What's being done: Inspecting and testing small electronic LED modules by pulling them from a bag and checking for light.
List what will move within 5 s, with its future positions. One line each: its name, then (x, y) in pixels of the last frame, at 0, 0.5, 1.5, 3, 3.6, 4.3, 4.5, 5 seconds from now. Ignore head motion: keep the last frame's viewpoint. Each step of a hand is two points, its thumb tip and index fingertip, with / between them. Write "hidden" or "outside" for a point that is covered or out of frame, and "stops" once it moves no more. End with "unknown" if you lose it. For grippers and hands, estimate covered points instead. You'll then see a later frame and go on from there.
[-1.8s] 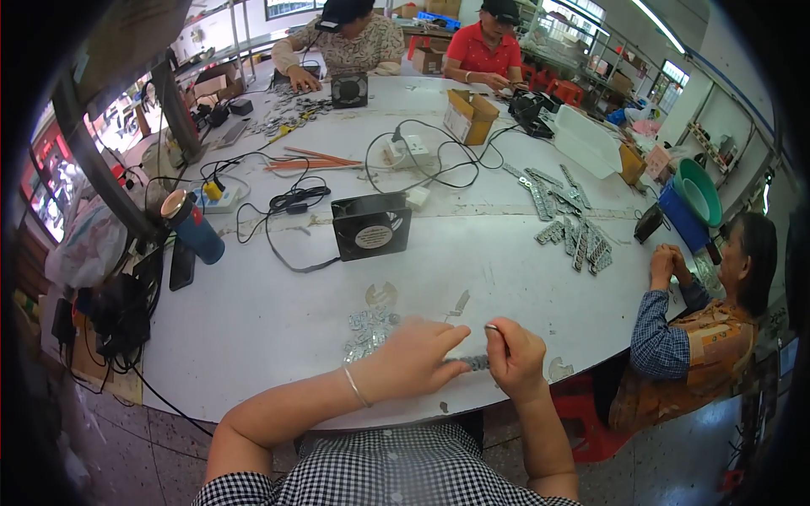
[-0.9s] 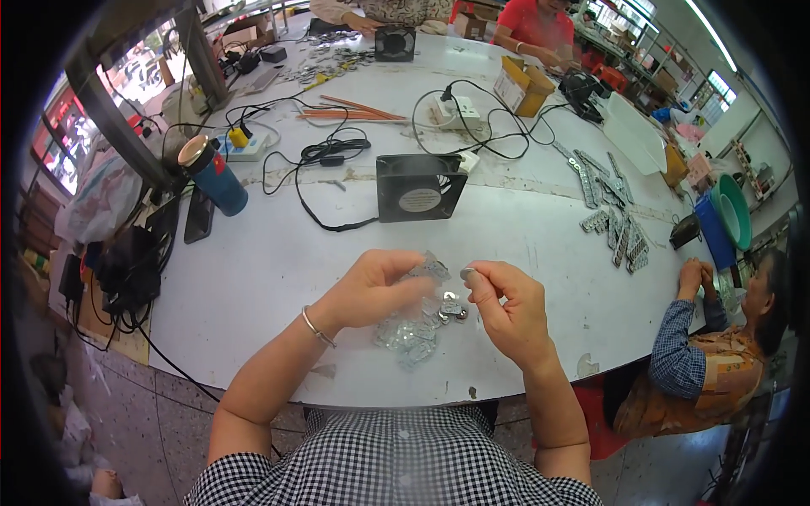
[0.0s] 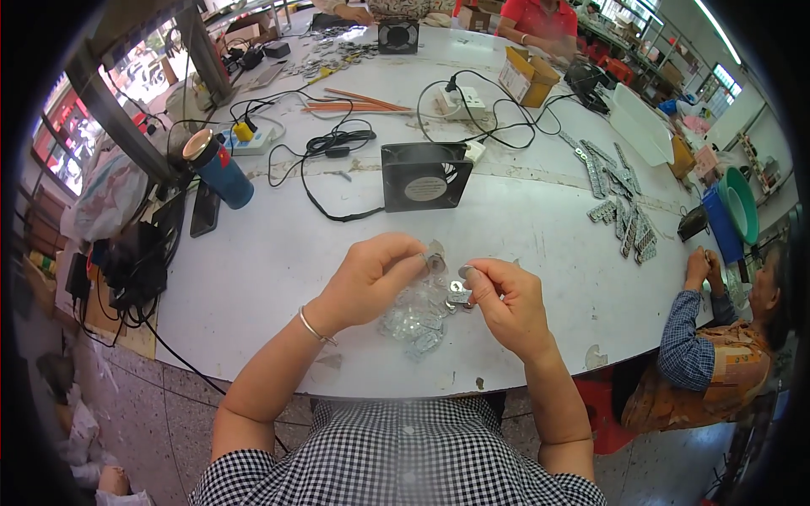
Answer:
silver coin cell battery: (464, 272) (465, 267) (447, 271) hidden hidden hidden hidden hidden
strip of small LED modules: (430, 264) (415, 274) (435, 274) (434, 274) hidden hidden hidden hidden
left hand: (414, 264)/(424, 262) (422, 295)/(427, 255) (421, 275)/(433, 273) (423, 285)/(415, 290) (412, 259)/(423, 235) (415, 268)/(425, 247) stops
right hand: (472, 276)/(466, 270) (471, 269)/(464, 264) (454, 273)/(448, 272) (441, 275)/(435, 286) (439, 254)/(433, 253) (442, 260)/(433, 259) stops

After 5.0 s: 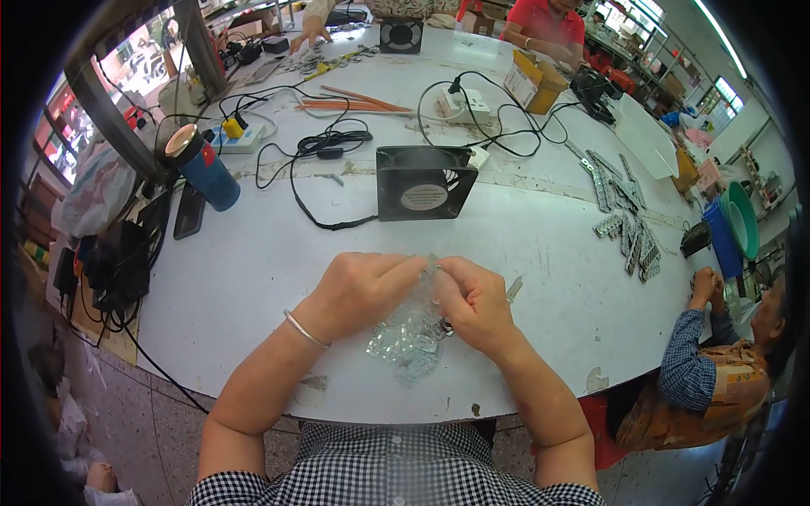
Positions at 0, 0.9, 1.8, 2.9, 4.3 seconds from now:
small LED module: hidden hidden hidden (411, 267) (434, 272)
left hand: (411, 282)/(422, 266) (415, 285)/(420, 271) (422, 308)/(439, 239) (400, 287)/(407, 275) (418, 280)/(421, 266)

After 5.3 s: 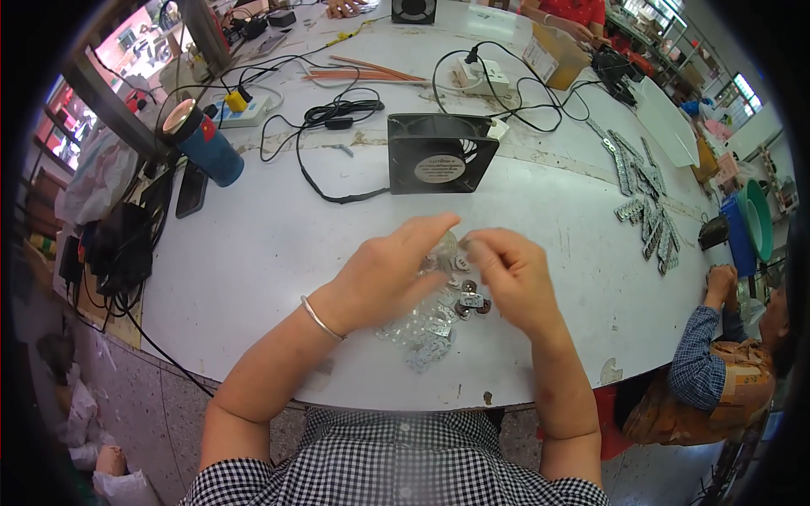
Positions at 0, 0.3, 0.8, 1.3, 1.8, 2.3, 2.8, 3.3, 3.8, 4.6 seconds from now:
silver coin cell battery: (464, 243) (459, 250) (451, 260) (454, 251) (454, 255) (452, 253) (462, 244) (481, 241) (476, 242) (469, 245)
small LED module: hidden hidden (446, 256) (428, 255) (445, 253) (445, 260) (456, 249) (447, 253) hidden hidden
left hand: (431, 276)/(450, 225) (434, 289)/(464, 215) (427, 293)/(442, 255) (409, 274)/(421, 265) (423, 265)/(439, 239) (417, 264)/(435, 246) (435, 265)/(440, 247) (438, 272)/(449, 241) (439, 294)/(465, 215) (420, 268)/(428, 259)
right hand: (470, 249)/(463, 241) (442, 273)/(432, 262) (455, 268)/(449, 263) (454, 260)/(442, 264) (455, 257)/(447, 256) (454, 257)/(443, 253) (462, 246)/(451, 243) (481, 248)/(474, 241) (443, 281)/(438, 278) (468, 250)/(458, 252)

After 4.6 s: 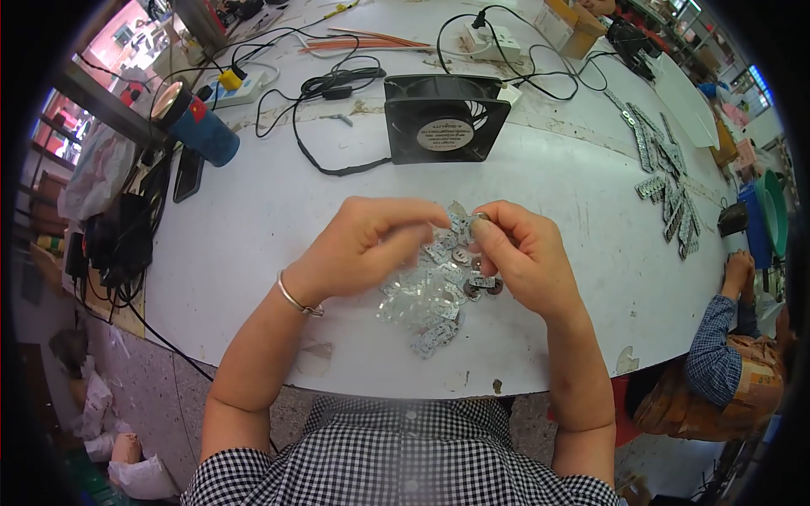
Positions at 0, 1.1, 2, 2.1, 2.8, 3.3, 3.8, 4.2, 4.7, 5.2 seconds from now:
silver coin cell battery: (478, 219) (463, 226) (489, 207) (490, 209) (449, 238) (453, 235) (460, 246) (473, 218) (465, 225) (464, 223)
left hand: (424, 245)/(434, 234) (424, 234)/(440, 217) (442, 243)/(454, 221) (436, 241)/(466, 204) (424, 267)/(465, 178) (428, 255)/(459, 191) (428, 273)/(467, 212) (413, 211)/(435, 209) (426, 237)/(444, 213) (425, 230)/(441, 212)
right hand: (477, 225)/(467, 227) (463, 228)/(455, 225) (498, 211)/(490, 205) (494, 214)/(485, 209) (461, 236)/(452, 243) (454, 244)/(448, 238) (460, 252)/(447, 258) (472, 225)/(463, 223) (464, 231)/(455, 227) (464, 226)/(456, 224)

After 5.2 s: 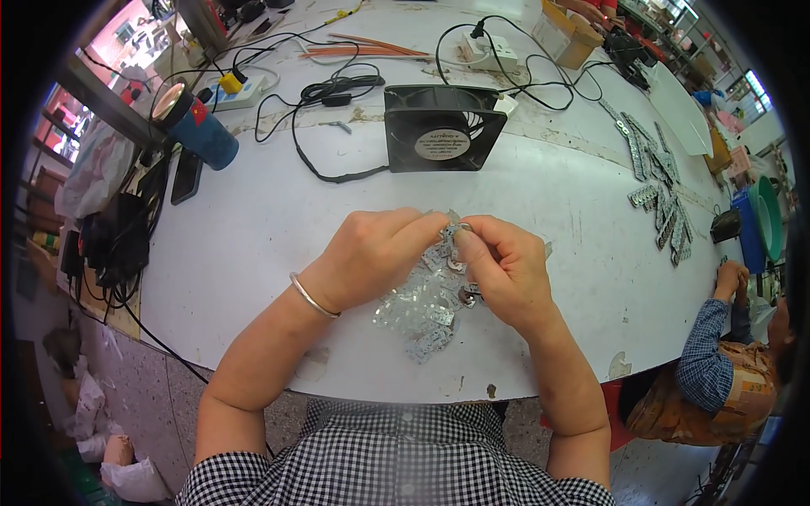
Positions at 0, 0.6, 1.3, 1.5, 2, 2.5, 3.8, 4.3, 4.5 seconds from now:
silver coin cell battery: (461, 231) (466, 222) (459, 240) (482, 219) (442, 244) (463, 227) (462, 212) (462, 210) (484, 226)
small LED module: hidden hidden hidden hidden hidden (451, 235) (449, 221) (451, 221) (437, 222)
left hand: (422, 238)/(438, 221) (432, 236)/(440, 223) (441, 246)/(448, 234) (426, 241)/(457, 213) (427, 265)/(463, 191) (428, 244)/(445, 216) (427, 221)/(432, 209) (431, 232)/(437, 220) (427, 231)/(425, 222)
right hand: (460, 235)/(452, 233) (463, 223)/(457, 225) (463, 244)/(458, 239) (491, 221)/(484, 214) (446, 254)/(441, 257) (464, 231)/(457, 236) (464, 215)/(458, 208) (462, 210)/(450, 218) (462, 224)/(460, 234)

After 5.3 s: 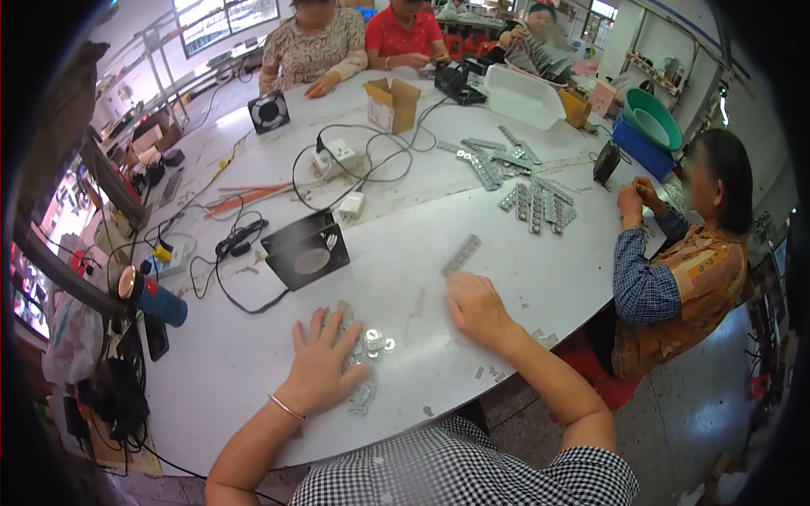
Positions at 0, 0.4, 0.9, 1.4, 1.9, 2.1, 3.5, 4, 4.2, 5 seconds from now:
silver coin cell battery: (442, 313) (477, 318) (477, 322) (414, 359) (363, 375) (361, 378) hidden hidden hidden hidden
strip of small LED modules: (461, 256) (450, 271) (455, 263) (381, 302) (344, 329) (343, 330) (360, 331) (338, 308) stops
left hand: (367, 371)/(355, 328) (393, 364)/(386, 322) (452, 279)/(439, 271) (365, 326)/(372, 309) (343, 348)/(344, 337) (343, 335)/(353, 323) (351, 342)/(355, 327) (336, 323)/(329, 329) (335, 326)/(332, 335) (320, 325)/(318, 298)
right hand: (450, 297)/(451, 298) (483, 320)/(482, 316) (482, 324)/(483, 321) (423, 357)/(416, 352) (368, 381)/(365, 376) (366, 381)/(362, 376) (373, 330)/(375, 332) (348, 313)/(352, 320) (346, 315)/(348, 325) (348, 311)/(345, 318)

